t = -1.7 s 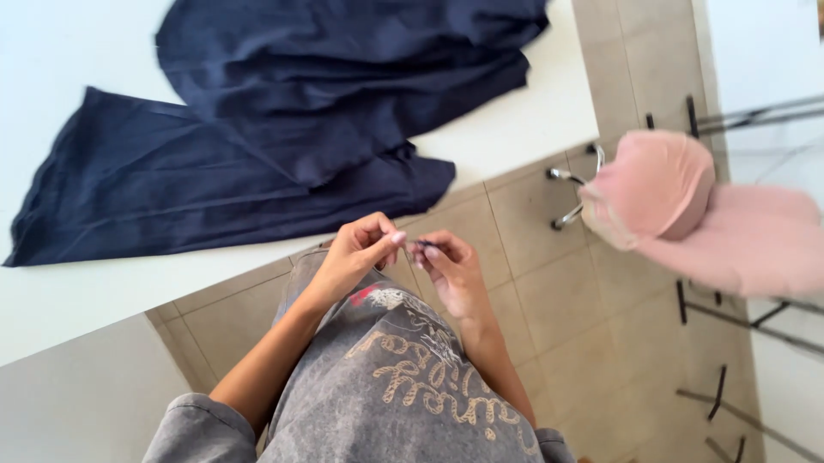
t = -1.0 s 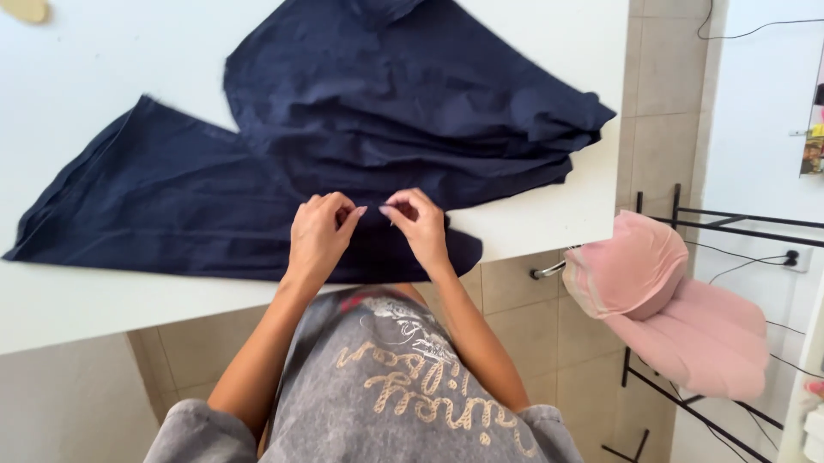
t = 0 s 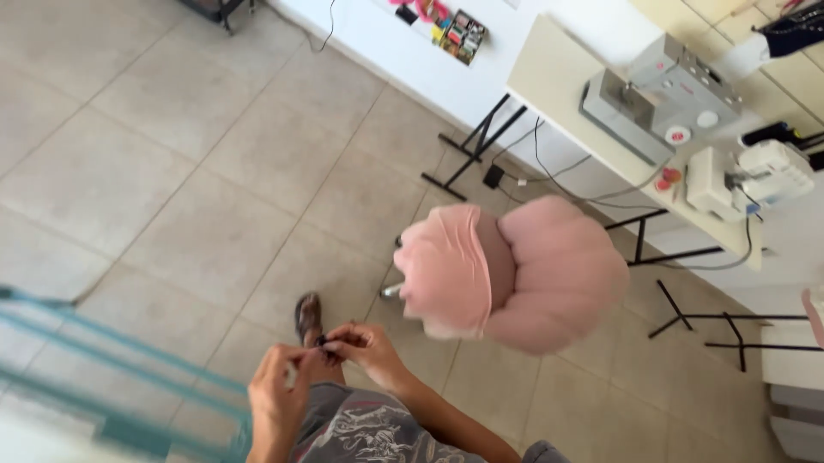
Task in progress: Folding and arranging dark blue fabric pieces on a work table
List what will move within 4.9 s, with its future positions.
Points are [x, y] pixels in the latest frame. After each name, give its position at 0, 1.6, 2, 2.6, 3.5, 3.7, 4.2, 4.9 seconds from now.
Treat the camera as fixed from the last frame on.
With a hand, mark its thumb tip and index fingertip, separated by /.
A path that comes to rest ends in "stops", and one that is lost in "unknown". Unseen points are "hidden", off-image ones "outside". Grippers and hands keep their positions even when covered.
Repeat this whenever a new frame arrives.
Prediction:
left hand: [312, 354]/[309, 360] [374, 63]/[373, 56] [390, 53]/[390, 51] [370, 140]/[372, 143] outside outside outside outside
right hand: [328, 348]/[325, 342] outside outside unknown

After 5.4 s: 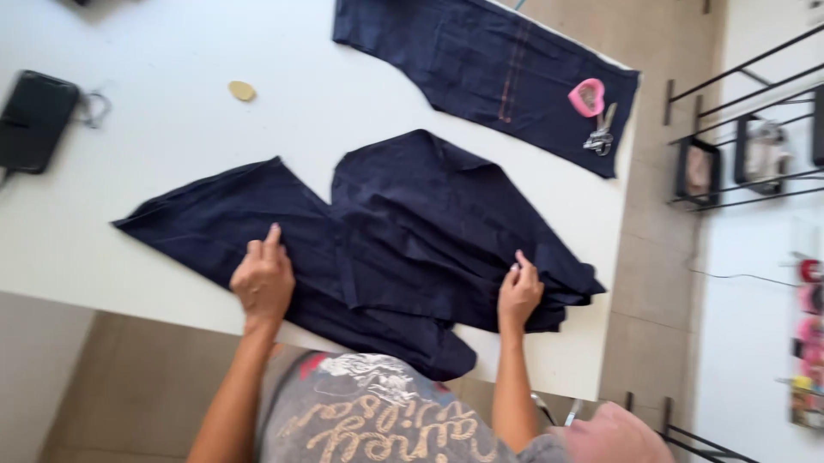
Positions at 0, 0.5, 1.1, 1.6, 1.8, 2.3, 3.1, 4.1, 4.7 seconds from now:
left hand: [283, 252]/[279, 228] [274, 250]/[256, 216] [273, 252]/[284, 228] [274, 253]/[280, 229] [274, 254]/[281, 230] [273, 253]/[281, 229] [283, 258]/[288, 234] [408, 263]/[412, 242] [376, 246]/[381, 245]
right hand: [517, 270]/[517, 254] [519, 270]/[540, 251] [518, 269]/[518, 253] [517, 268]/[515, 259] [518, 269]/[517, 257] [517, 269]/[516, 256] [527, 276]/[529, 262] [552, 337]/[552, 329] [543, 344]/[546, 325]

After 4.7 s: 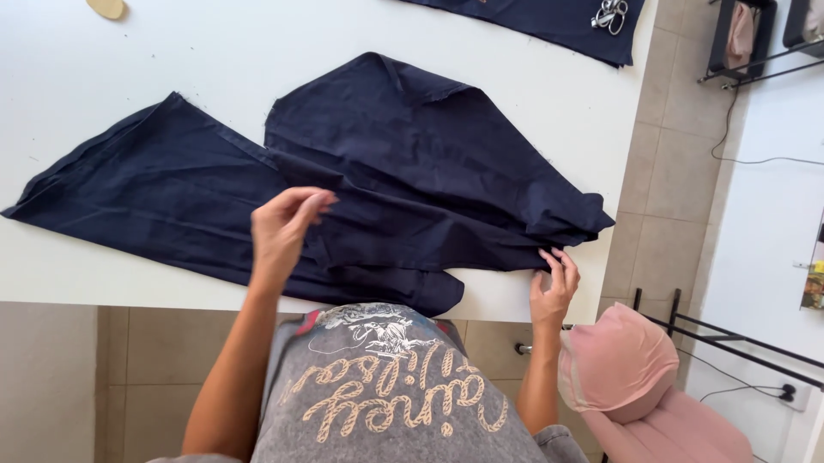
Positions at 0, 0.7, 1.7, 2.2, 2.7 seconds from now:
dark blue fabric piece: [422, 167] [422, 167] [447, 176] [507, 188] [372, 175]
left hand: [323, 196]/[328, 194] [331, 211]/[332, 209] [347, 181]/[349, 174] [409, 129]/[392, 104] [159, 128]/[158, 111]
right hand: [539, 272]/[541, 252] [538, 274]/[542, 253] [604, 236]/[604, 235] [583, 225]/[624, 219] [553, 228]/[565, 223]

